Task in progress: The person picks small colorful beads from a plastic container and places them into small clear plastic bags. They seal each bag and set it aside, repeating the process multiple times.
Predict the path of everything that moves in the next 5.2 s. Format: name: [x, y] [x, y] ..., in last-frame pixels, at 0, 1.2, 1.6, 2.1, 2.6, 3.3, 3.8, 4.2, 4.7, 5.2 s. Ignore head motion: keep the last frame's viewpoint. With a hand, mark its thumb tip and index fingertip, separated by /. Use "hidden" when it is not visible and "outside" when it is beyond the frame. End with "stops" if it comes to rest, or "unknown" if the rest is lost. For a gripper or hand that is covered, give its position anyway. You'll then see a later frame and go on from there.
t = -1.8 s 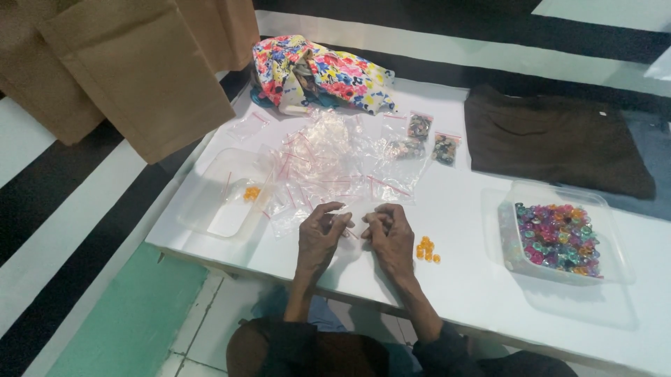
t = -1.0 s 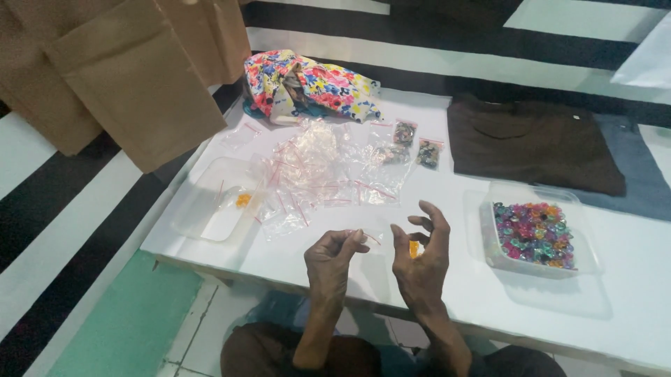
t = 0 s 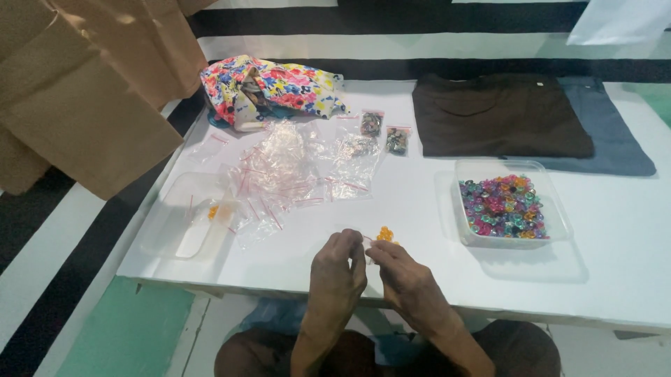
small clear zip bag: [368, 249] [373, 280] [361, 245] [352, 238] [355, 236] [363, 238] [359, 239] [352, 234] [356, 233] [358, 233]
left hand: [359, 246]/[361, 246] [371, 274]/[367, 276] [344, 250]/[352, 250] [336, 245]/[344, 240] [340, 238]/[347, 235] [353, 241]/[359, 234] [348, 238]/[351, 234] [343, 235]/[347, 230] [346, 232]/[351, 228] [349, 232]/[354, 229]
right hand: [382, 272]/[368, 247] [400, 285]/[382, 269] [390, 253]/[380, 227] [394, 238]/[391, 228] [397, 239]/[393, 231] [372, 232]/[367, 218] [388, 223]/[380, 211] [401, 243]/[388, 234] [409, 233]/[400, 229] [408, 241]/[401, 234]

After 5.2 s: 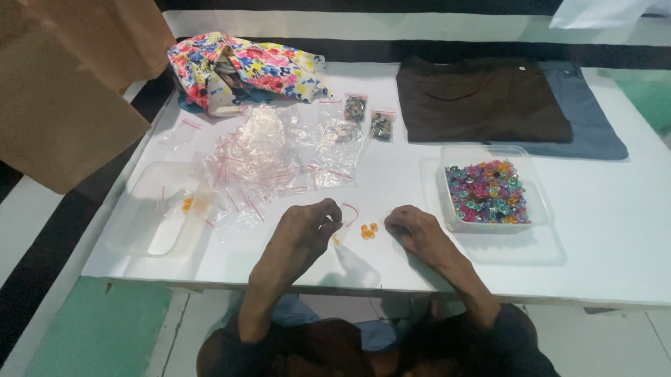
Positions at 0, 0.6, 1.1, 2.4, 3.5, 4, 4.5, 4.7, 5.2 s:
small clear zip bag: [343, 225] [345, 230] [340, 224] [338, 224] [350, 222] [345, 237] [350, 244] [348, 246] [284, 229]
bunch of orange beads: [369, 230] [364, 232] [359, 230] [334, 238] hidden [346, 247] [350, 255] [347, 257] [289, 241]
left hand: [333, 224]/[339, 221] [339, 225]/[343, 223] [330, 224]/[332, 221] [326, 224]/[327, 222] [342, 228]/[343, 222] [357, 230]/[338, 226] [347, 228]/[338, 226] [342, 227]/[337, 228] [257, 219]/[254, 224]
right hand: [393, 231]/[385, 224] [359, 218]/[346, 203] [374, 236]/[370, 228] [358, 236]/[354, 229] [342, 238]/[359, 190] [351, 239]/[345, 211] [351, 228]/[340, 225] [348, 228]/[339, 228] [288, 247]/[284, 233]

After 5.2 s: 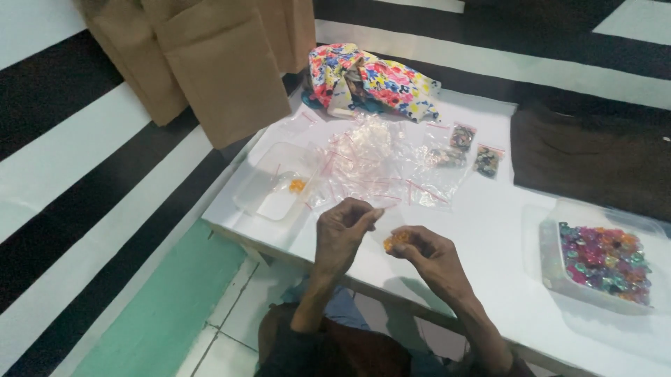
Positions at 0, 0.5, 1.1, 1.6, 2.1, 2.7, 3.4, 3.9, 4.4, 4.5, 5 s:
small clear zip bag: [390, 229] [290, 180] [297, 195] [293, 200] [300, 198] [293, 204] [287, 211] stops
bunch of orange beads: [395, 241] [293, 186] [297, 201] [292, 207] [291, 208] [291, 209] [284, 210] stops
left hand: [383, 212]/[378, 216] [269, 164]/[264, 165] [282, 187]/[276, 182] [280, 187]/[283, 187] [297, 198]/[288, 190] [293, 194]/[291, 180] [448, 244]/[446, 239] [601, 261]/[617, 255] [586, 266]/[590, 264] [583, 261]/[592, 255] [581, 257]/[596, 233]
right hand: [396, 246]/[392, 232] [299, 179]/[301, 165] [304, 197]/[304, 187] [288, 183]/[291, 183] [302, 183]/[301, 185] [299, 185]/[300, 164] [487, 233]/[488, 222] [639, 264]/[622, 255] [632, 273]/[620, 270] [649, 268]/[636, 259] [597, 249]/[591, 248]

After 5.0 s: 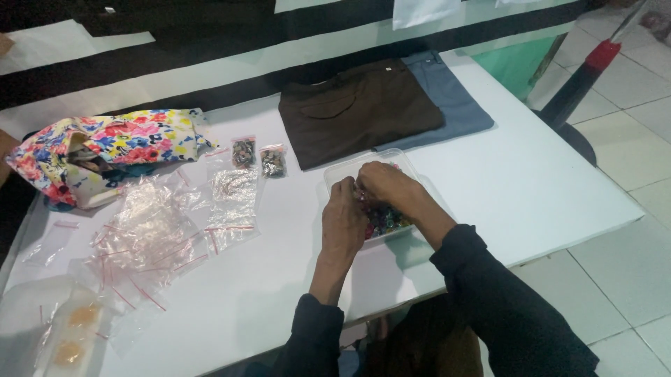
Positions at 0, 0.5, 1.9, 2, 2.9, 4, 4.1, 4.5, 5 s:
left hand: [354, 210]/[352, 184] [347, 199]/[358, 176] [350, 196]/[354, 183] [349, 198]/[353, 183] [347, 195]/[351, 184] [347, 198]/[349, 182] [347, 202]/[350, 185] [349, 191]/[351, 181] [348, 191]/[351, 181]
right hand: [370, 191]/[368, 191] [373, 183]/[370, 185] [367, 179]/[361, 182] [366, 183]/[362, 184] [363, 181]/[363, 185] [364, 188]/[354, 190] [363, 200]/[356, 199] [365, 182]/[359, 187] [371, 183]/[359, 180]

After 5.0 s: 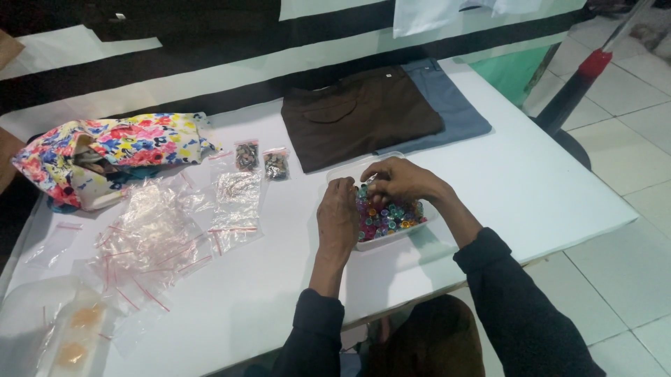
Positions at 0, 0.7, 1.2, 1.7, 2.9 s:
few orange beads: hidden hidden [368, 193] [311, 224] [286, 276]
left hand: [349, 193]/[353, 183] [352, 195]/[357, 185] [358, 193]/[363, 184] [307, 229]/[308, 221] [280, 287]/[274, 268]
right hand: [371, 184]/[360, 181] [376, 191]/[373, 185] [368, 188]/[360, 179] [315, 230]/[304, 219] [293, 285]/[284, 261]

